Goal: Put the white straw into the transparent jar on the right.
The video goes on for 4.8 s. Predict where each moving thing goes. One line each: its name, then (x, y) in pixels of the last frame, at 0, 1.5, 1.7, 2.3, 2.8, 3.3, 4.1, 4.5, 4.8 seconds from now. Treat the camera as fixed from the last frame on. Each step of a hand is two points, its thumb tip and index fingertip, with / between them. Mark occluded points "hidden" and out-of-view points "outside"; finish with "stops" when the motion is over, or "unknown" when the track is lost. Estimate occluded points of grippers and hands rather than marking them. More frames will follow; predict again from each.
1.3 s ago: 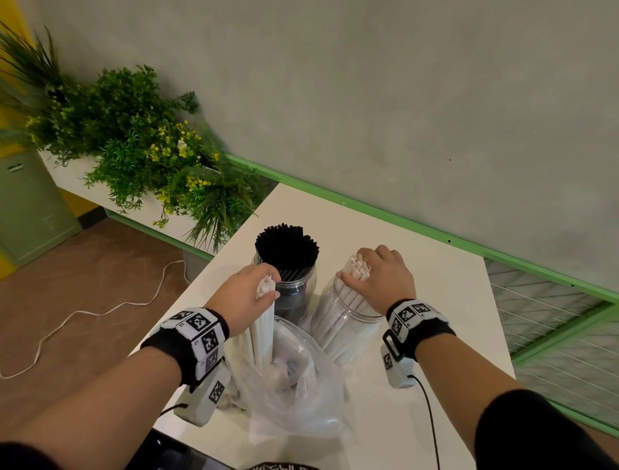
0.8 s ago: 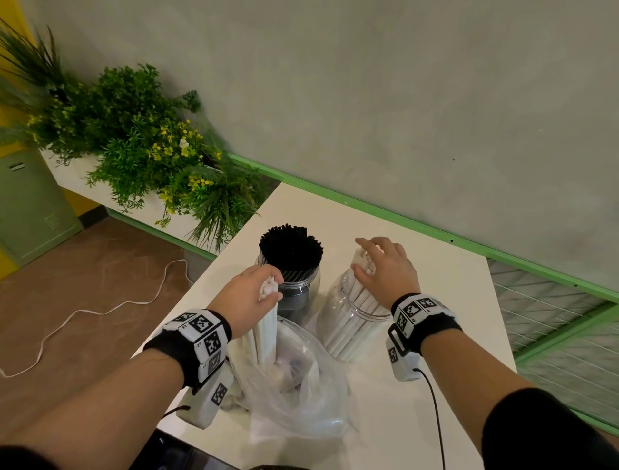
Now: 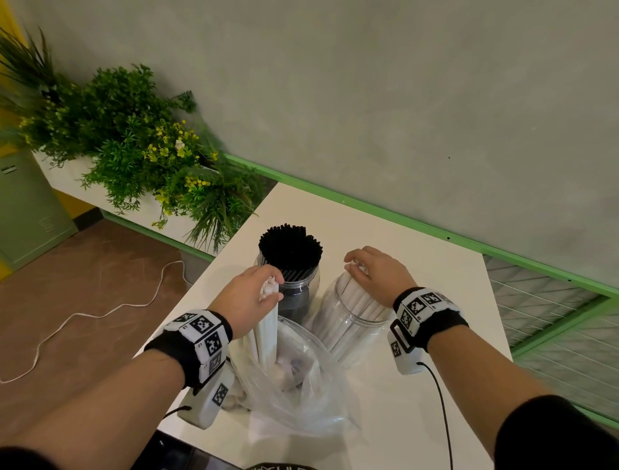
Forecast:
bunch of white wrapped straws: (269, 331) (271, 322) (269, 327) (282, 340) (365, 270) (417, 258) (372, 307) (372, 307) hidden
bunch of white wrapped straws: (256, 338) (252, 330) (251, 334) (256, 348) (270, 344) (272, 342) (277, 340) stops
left hand: (279, 292)/(282, 283) (285, 299)/(273, 253) (271, 308)/(267, 274) (261, 306)/(273, 290) (272, 298)/(294, 297) (271, 295)/(291, 296) (280, 291)/(302, 295) (275, 292)/(296, 295) (275, 292)/(294, 296)
right hand: (348, 263)/(346, 261) (335, 277)/(346, 246) (277, 322)/(291, 289) (263, 315)/(264, 301) (380, 243)/(395, 233) (441, 229)/(462, 216) (394, 261)/(406, 242) (441, 271)/(434, 267) (375, 299)/(394, 272)

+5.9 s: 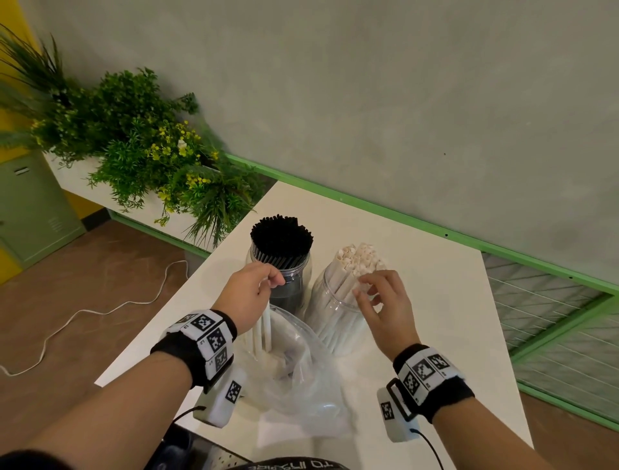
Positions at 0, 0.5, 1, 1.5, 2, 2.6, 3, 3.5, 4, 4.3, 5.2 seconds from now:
bunch of white wrapped straws: (262, 329) (263, 329) (262, 328) (261, 328) (262, 328) (249, 318) (243, 320) (272, 326) (355, 264) (389, 248) (360, 281)
clear plastic packaging bag: (295, 373) (295, 373) (295, 373) (295, 373) (295, 373) (295, 373) (295, 373) (250, 356) (277, 359) (309, 377) (309, 377)
left hand: (261, 280)/(280, 282) (264, 280)/(282, 283) (264, 280)/(280, 284) (261, 280)/(279, 283) (263, 279)/(279, 284) (255, 283)/(261, 267) (247, 281)/(252, 274) (229, 323)/(246, 307) (259, 311)/(267, 287) (328, 296)/(340, 273) (338, 289)/(343, 261)
right hand: (357, 291)/(357, 282) (339, 287)/(344, 245) (334, 255)/(347, 242) (338, 254)/(351, 234) (343, 254)/(350, 240) (298, 285)/(304, 257) (216, 327)/(243, 287) (261, 302)/(273, 285) (377, 223)/(387, 221) (413, 204)/(427, 204) (410, 260)/(416, 242)

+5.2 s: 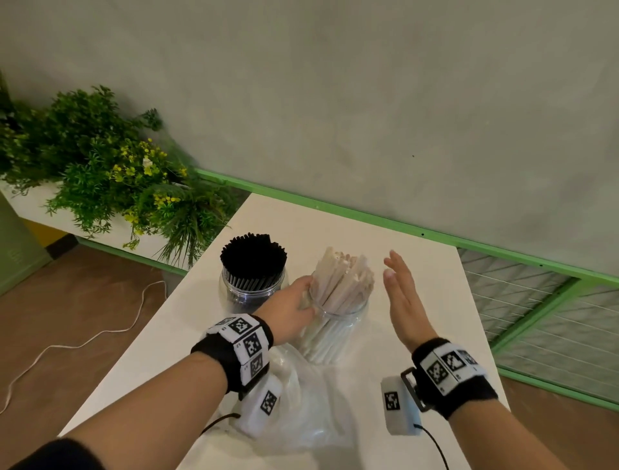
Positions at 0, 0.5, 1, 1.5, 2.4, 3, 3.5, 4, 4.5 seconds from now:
left hand: (315, 307)/(318, 277) (359, 293)/(318, 241) (338, 278)/(324, 246) (324, 289)/(337, 272) (326, 304)/(309, 263) (352, 312)/(333, 273) (357, 291)/(338, 263) (333, 288)/(313, 255) (319, 278)/(315, 279)
right hand: (384, 271)/(389, 251) (334, 301)/(363, 268) (334, 286)/(360, 256) (348, 296)/(348, 262) (339, 283)/(343, 254) (344, 316)/(363, 265) (336, 301)/(360, 257) (336, 303)/(364, 258) (327, 291)/(346, 249)

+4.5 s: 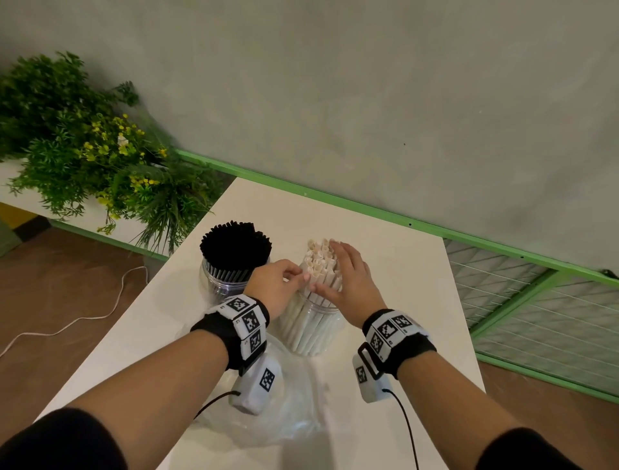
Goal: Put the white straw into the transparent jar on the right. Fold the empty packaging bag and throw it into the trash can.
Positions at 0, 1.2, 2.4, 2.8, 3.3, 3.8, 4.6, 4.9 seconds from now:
clear plastic packaging bag: (276, 402) (276, 402) (241, 384) (259, 371) (309, 403) (335, 399) (429, 441) (410, 415)
left hand: (305, 270)/(300, 270) (287, 298)/(296, 280) (175, 348)/(173, 346) (201, 326)/(197, 337) (284, 327)/(286, 336) (282, 318)/(287, 311) (322, 341)/(333, 318) (287, 307)/(295, 301)
right hand: (313, 283)/(333, 240) (300, 265)/(304, 246) (348, 400)/(323, 374) (366, 373)/(353, 359) (278, 339)/(285, 306) (345, 350)/(351, 336) (472, 360)/(438, 312) (466, 334)/(472, 319)

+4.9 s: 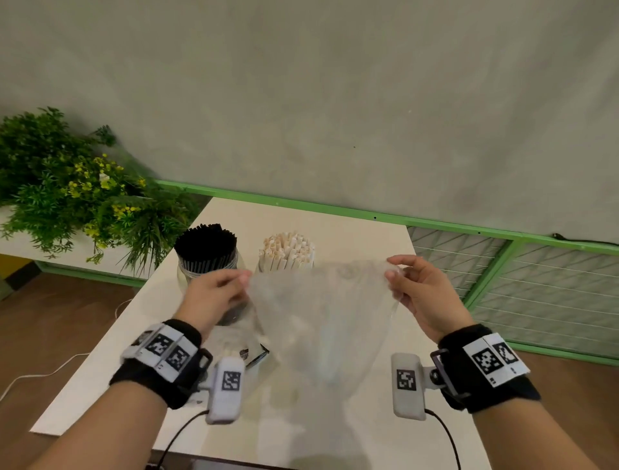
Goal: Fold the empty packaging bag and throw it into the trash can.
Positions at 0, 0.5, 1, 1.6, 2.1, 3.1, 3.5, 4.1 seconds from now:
clear plastic packaging bag: (324, 320) (310, 316) (292, 311) (293, 287) (272, 283) (273, 275) (275, 285) (250, 285)
left hand: (245, 278)/(252, 272) (217, 262)/(225, 260) (199, 266)/(206, 263) (237, 247)/(214, 225) (228, 226)/(233, 227) (304, 245)/(297, 220) (255, 206)/(262, 217) (157, 193)/(178, 199)
right hand: (385, 274)/(389, 262) (400, 273)/(397, 256) (380, 269)/(385, 258) (373, 233)/(367, 223) (334, 285)/(340, 276) (302, 234)/(290, 219) (339, 255)/(337, 257) (345, 252)/(349, 230)

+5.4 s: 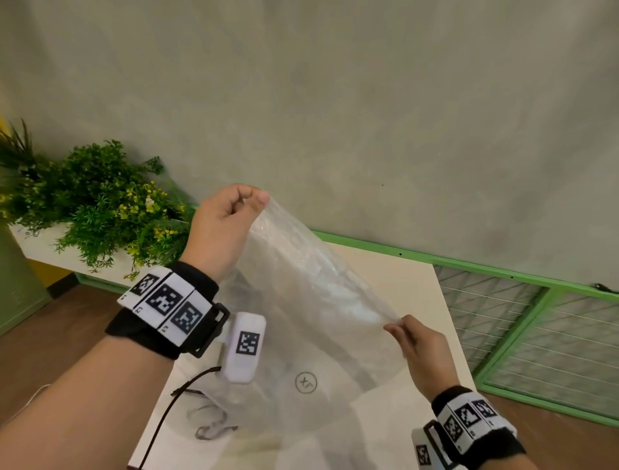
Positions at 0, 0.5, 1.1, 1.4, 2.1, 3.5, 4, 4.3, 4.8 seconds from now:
clear plastic packaging bag: (305, 320) (304, 323) (328, 269) (337, 300) (349, 309) (323, 290) (320, 312) (326, 318) (314, 293)
left hand: (267, 190)/(268, 200) (299, 208)/(292, 224) (224, 258)/(195, 245) (253, 287)/(260, 285) (265, 293)/(271, 293) (280, 272)/(295, 271) (284, 307)/(292, 297) (295, 295)/(286, 299) (291, 314)/(287, 301)
right hand: (389, 324)/(396, 341) (350, 297)/(343, 305) (408, 261)/(398, 275) (416, 266)/(405, 275) (440, 289)/(441, 268) (352, 294)/(396, 245) (355, 309)/(354, 299) (340, 308)/(356, 274) (352, 304)/(347, 285)

